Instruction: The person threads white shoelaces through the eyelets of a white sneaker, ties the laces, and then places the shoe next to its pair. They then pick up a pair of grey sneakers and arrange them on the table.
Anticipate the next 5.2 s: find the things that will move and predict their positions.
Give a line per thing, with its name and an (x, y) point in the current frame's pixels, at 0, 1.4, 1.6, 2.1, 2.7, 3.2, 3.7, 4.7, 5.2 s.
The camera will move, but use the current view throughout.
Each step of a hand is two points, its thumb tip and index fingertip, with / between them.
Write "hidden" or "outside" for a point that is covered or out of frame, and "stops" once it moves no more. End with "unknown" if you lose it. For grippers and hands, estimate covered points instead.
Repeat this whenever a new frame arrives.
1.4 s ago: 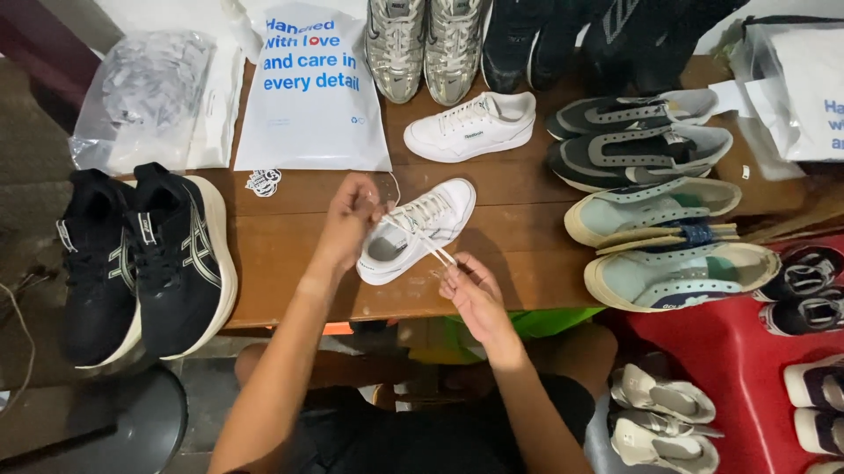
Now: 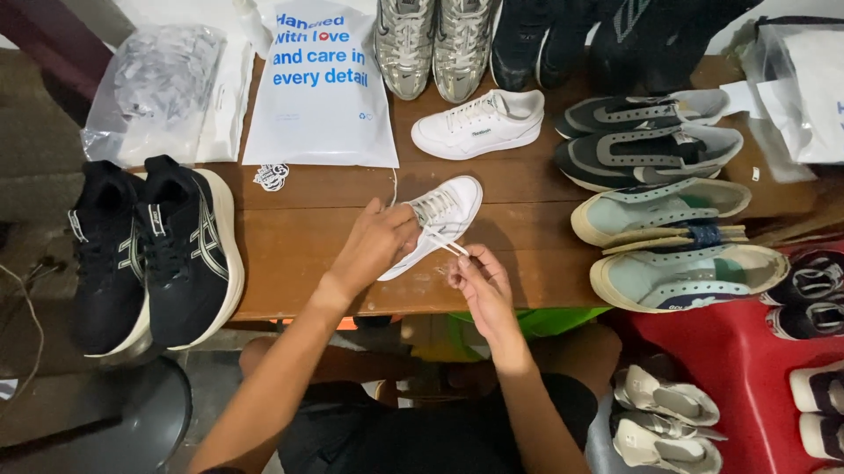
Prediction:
white sneaker: (433, 224) (433, 235) (432, 236) (436, 264) (434, 264) (428, 257) (423, 274) (427, 281) (431, 280)
white shoelace: (433, 229) (428, 248) (424, 247) (424, 266) (416, 267) stops
left hand: (415, 237)/(407, 241) (401, 264)/(409, 261) (403, 263)/(402, 263) (409, 294)/(408, 275) (409, 293)/(405, 289) (404, 287)/(404, 286) (372, 278)/(373, 280) (397, 274)/(399, 263) (398, 270)/(409, 255)
right hand: (461, 261)/(459, 257) (449, 303)/(440, 284) (440, 314)/(433, 287) (429, 342)/(418, 309) (428, 321)/(421, 299) (443, 290)/(468, 226) (426, 285)/(423, 257) (415, 264)/(411, 262) (412, 253)/(416, 256)

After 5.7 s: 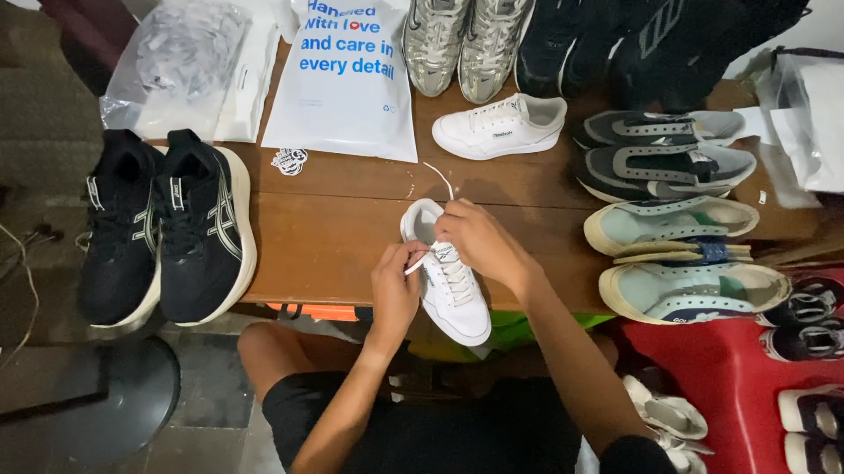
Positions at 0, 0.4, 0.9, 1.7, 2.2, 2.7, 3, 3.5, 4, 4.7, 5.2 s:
white sneaker: (446, 274) (445, 272) (445, 273) (447, 272) (445, 272) (447, 275) (444, 276) (447, 276) (450, 282) (450, 285) (427, 271)
white shoelace: (433, 254) (440, 245) (440, 245) (447, 235) (438, 242) (441, 229) (434, 224) (445, 248) (449, 258) (458, 258) (457, 252)
left hand: (414, 259)/(427, 247) (415, 254)/(427, 246) (417, 255)/(431, 246) (428, 243)/(436, 246) (422, 243)/(434, 235) (422, 244)/(433, 235) (419, 246)/(422, 233) (434, 240)/(438, 233) (427, 242)/(426, 239) (461, 256)/(463, 260) (447, 260)/(447, 264)
right hand: (438, 234)/(445, 243) (480, 203)/(486, 211) (472, 206)/(478, 215) (483, 172)/(485, 176) (442, 221)/(437, 222) (468, 178)/(462, 184) (464, 164)/(465, 166) (442, 228)/(440, 232) (439, 254)/(438, 259) (479, 249)/(465, 247) (475, 263)/(473, 264)

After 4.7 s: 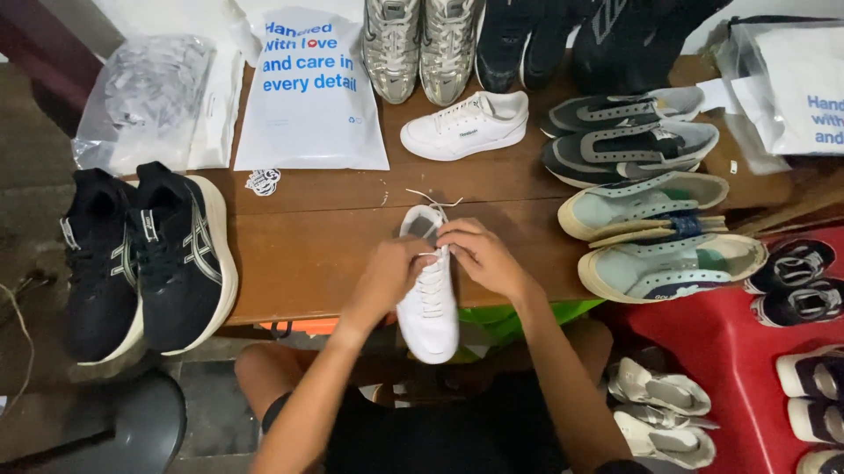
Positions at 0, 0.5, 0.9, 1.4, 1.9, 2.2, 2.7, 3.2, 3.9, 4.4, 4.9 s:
white sneaker: (427, 286) (403, 275) (399, 274) (404, 276) (403, 275) (395, 276) (393, 276) (400, 275) (397, 276) (393, 277) (389, 277)
white shoelace: (433, 258) (431, 253) (428, 256) (433, 245) (434, 235) (426, 233) (419, 233) (424, 247) (418, 258) (398, 269) (395, 272)
left hand: (434, 256)/(438, 259) (421, 262)/(422, 266) (418, 261)/(424, 267) (443, 237)/(447, 237) (433, 231)/(427, 234) (422, 227)/(424, 233) (413, 228)/(417, 230) (420, 232)/(425, 237) (419, 241)/(426, 238) (411, 255)/(414, 250) (411, 256)/(415, 254)
right hand: (453, 248)/(439, 246) (451, 262)/(449, 263) (443, 255)/(437, 255) (453, 218)/(450, 223) (481, 240)/(471, 239) (429, 232)/(432, 225) (431, 229)/(434, 225) (446, 261)/(448, 248) (450, 244)/(440, 228) (428, 251)/(421, 236) (425, 243)/(420, 248)

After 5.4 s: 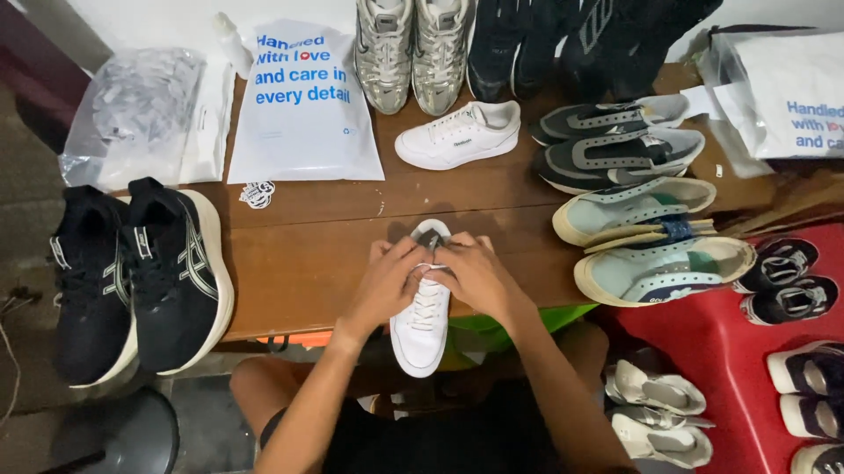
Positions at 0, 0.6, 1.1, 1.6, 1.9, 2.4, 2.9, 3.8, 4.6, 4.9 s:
white sneaker: (421, 300) (414, 282) (413, 280) (414, 279) (414, 277) (416, 279) (415, 278) (414, 280) (414, 268) (405, 240)
white sneaker: (459, 136) (459, 136) (460, 133) (460, 131) (461, 138) (460, 145) (460, 145) (460, 145) (461, 141) (473, 178)
left hand: (428, 270)/(427, 269) (405, 247)/(409, 235) (417, 261)/(408, 223) (418, 260)/(410, 234) (413, 258)/(409, 239) (412, 260)/(405, 236) (414, 261)/(396, 229) (413, 261)/(387, 224) (432, 311)/(397, 275) (431, 286)/(391, 250)
right hand: (429, 274)/(439, 272) (416, 251)/(422, 248) (419, 162)/(419, 141) (411, 172)/(404, 142) (437, 193)/(419, 169) (380, 245)/(407, 244) (382, 251)/(401, 234) (386, 243)/(393, 220) (433, 156)/(498, 124) (454, 202)/(511, 156)

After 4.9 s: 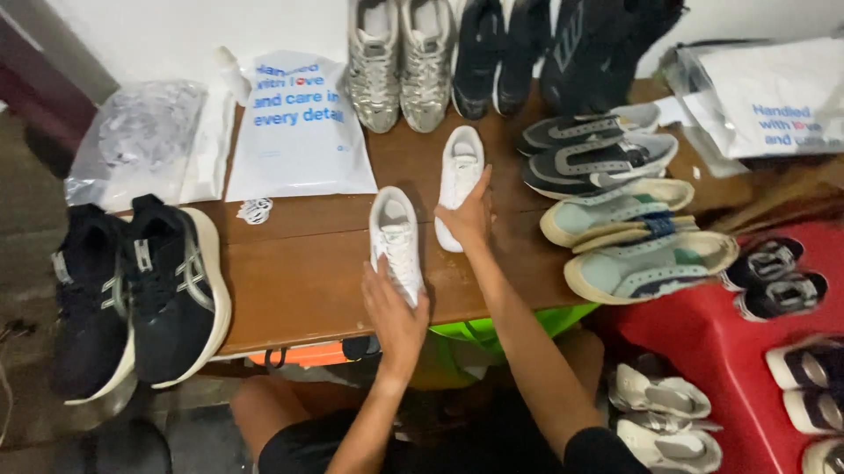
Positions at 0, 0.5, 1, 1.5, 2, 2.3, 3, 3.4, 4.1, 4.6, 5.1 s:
white sneaker: (459, 187) (440, 237) (440, 242) (439, 242) (432, 246) (434, 249) stops
left hand: (422, 292)/(381, 256) (409, 253)/(367, 220) (396, 244)/(358, 215) (391, 228)/(369, 202) (378, 225)/(363, 200) (376, 229)/(362, 204) (376, 232)/(361, 207) (374, 235)/(360, 212) (113, 163)/(124, 149) (147, 168)/(139, 166) (135, 166)/(139, 166)
right hand: (442, 211)/(493, 166) (423, 253)/(461, 202) (438, 237)/(464, 202) (439, 229)/(457, 202) (433, 232)/(448, 206) (434, 230)/(447, 205) (441, 237)/(453, 213) (435, 237)/(450, 213) (458, 238)/(456, 222) stops

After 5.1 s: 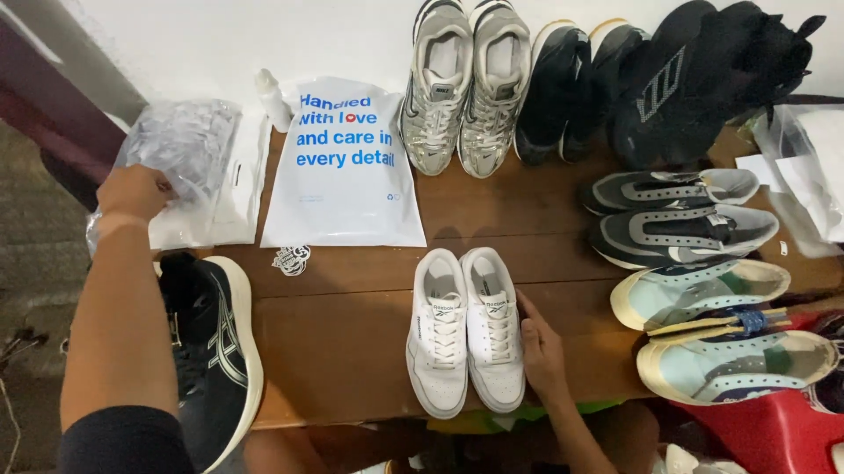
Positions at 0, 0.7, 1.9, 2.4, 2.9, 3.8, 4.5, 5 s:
small white sachet: hidden (158, 170) (352, 301) (379, 315) (382, 327) hidden hidden hidden
small white sachet: hidden hidden (614, 289) (548, 295) hidden hidden hidden hidden
left hand: (167, 195)/(171, 193) (168, 183)/(157, 166) (342, 308)/(340, 285) (373, 311)/(372, 296) (381, 332)/(379, 308) (397, 273)/(401, 267) (278, 123)/(266, 99) (276, 94)/(267, 74)
right hand: (524, 320)/(518, 292) (526, 321)/(516, 297) (615, 297)/(613, 282) (549, 304)/(549, 289) (507, 297)/(524, 271) (532, 315)/(527, 299) (537, 317)/(524, 302) (538, 310)/(527, 296)

